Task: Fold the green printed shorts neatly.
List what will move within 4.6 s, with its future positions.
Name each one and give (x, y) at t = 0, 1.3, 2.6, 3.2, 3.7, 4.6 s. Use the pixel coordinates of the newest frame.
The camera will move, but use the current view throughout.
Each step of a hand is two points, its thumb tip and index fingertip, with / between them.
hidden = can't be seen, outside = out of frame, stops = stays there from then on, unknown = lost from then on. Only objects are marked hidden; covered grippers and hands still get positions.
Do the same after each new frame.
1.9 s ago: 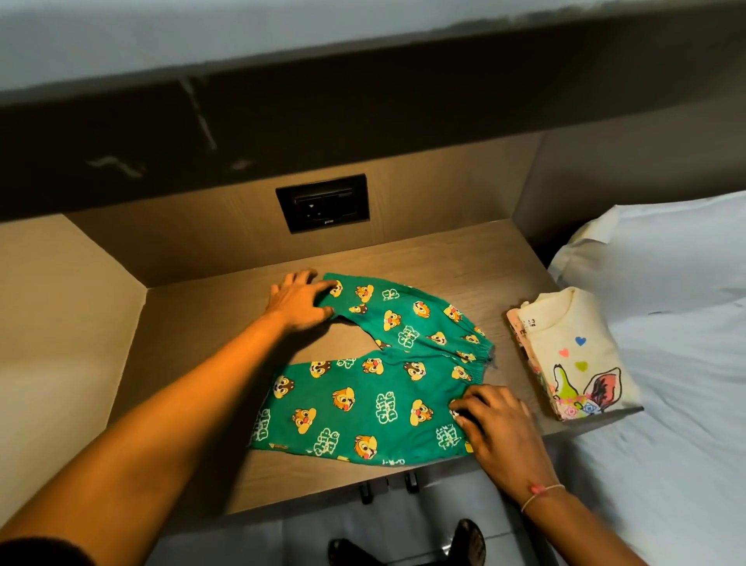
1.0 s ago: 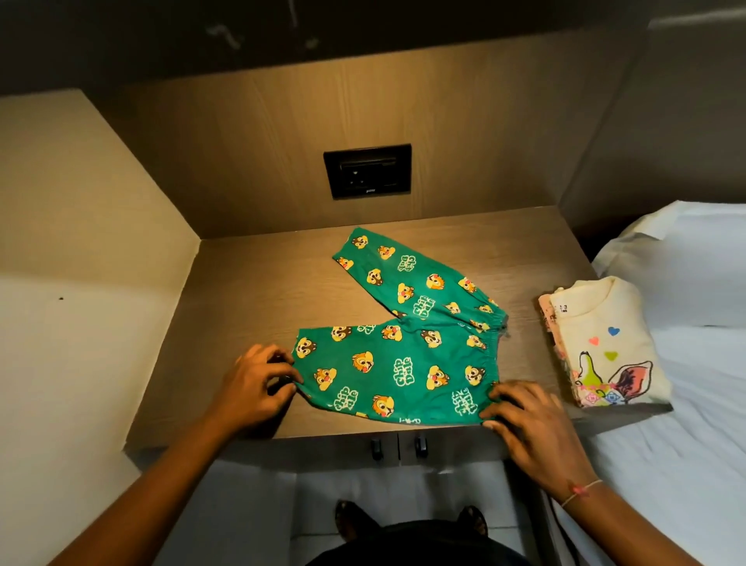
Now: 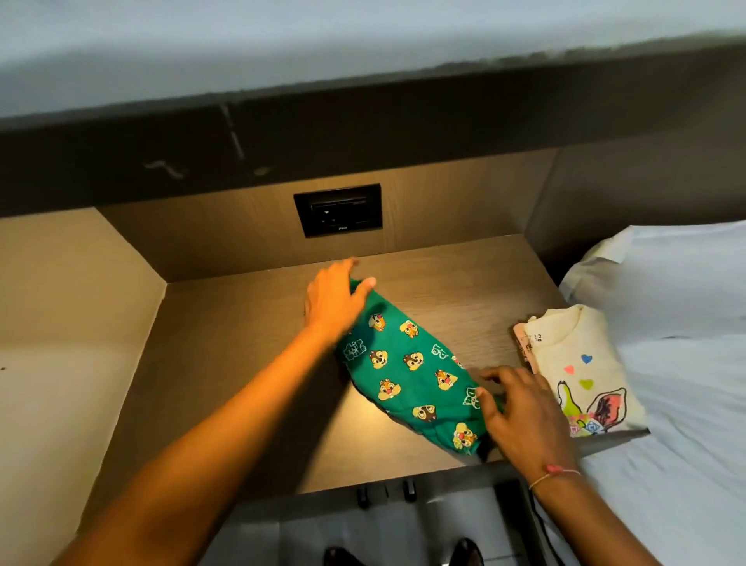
green printed shorts: (410, 371) (375, 375) (372, 378) (572, 355) (579, 360) (534, 350)
folded clothes stack with cream shirt: (580, 373) (580, 373) (580, 373) (580, 373) (589, 430) (542, 420)
left hand: (373, 280)/(358, 267) (359, 454)/(357, 443) (356, 366)/(347, 366) (537, 342)/(518, 297) (569, 375)/(551, 332) (518, 355)/(502, 320)
right hand: (480, 390)/(484, 378) (402, 455)/(394, 440) (392, 371)/(399, 356) (603, 346)/(639, 292) (608, 363)/(610, 326) (550, 354)/(566, 320)

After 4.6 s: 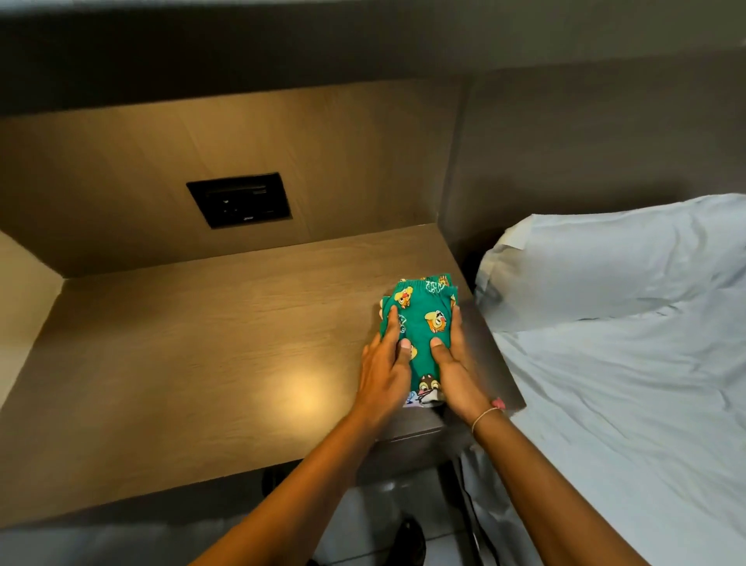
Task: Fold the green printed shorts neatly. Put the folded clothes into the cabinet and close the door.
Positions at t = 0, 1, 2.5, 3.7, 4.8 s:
green printed shorts: (420, 333) (234, 365) outside outside hidden
folded clothes stack with cream shirt: (422, 398) (195, 457) hidden outside hidden
left hand: (404, 338)/(392, 305) (217, 374)/(207, 336) outside outside unknown
right hand: (432, 335)/(451, 303) (242, 367)/(263, 322) outside outside unknown

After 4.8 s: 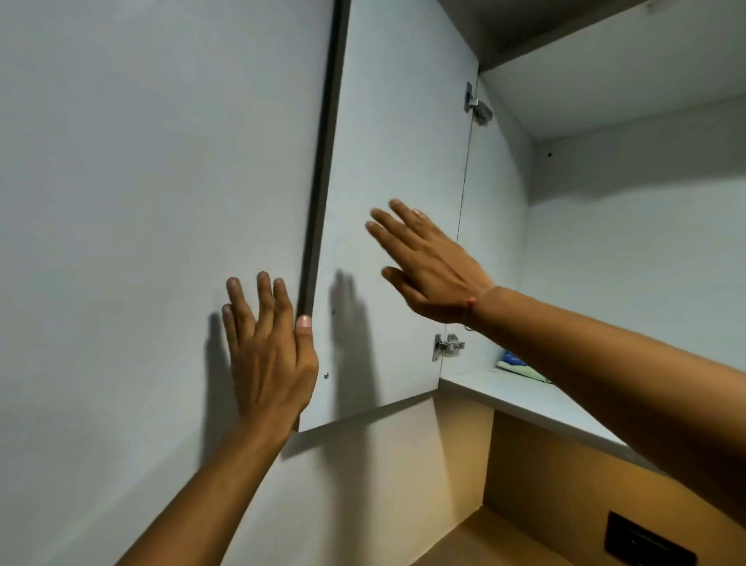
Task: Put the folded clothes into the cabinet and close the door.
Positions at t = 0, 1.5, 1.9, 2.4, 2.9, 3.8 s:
brown wooden cabinet door: (390, 198) (540, 230) (539, 231) (578, 215) stops
left hand: (300, 317)/(275, 278) (581, 359)/(582, 317) (571, 347)/(582, 312) outside unknown
right hand: (386, 268)/(375, 223) (633, 323)/(651, 274) (653, 339)/(657, 290) unknown

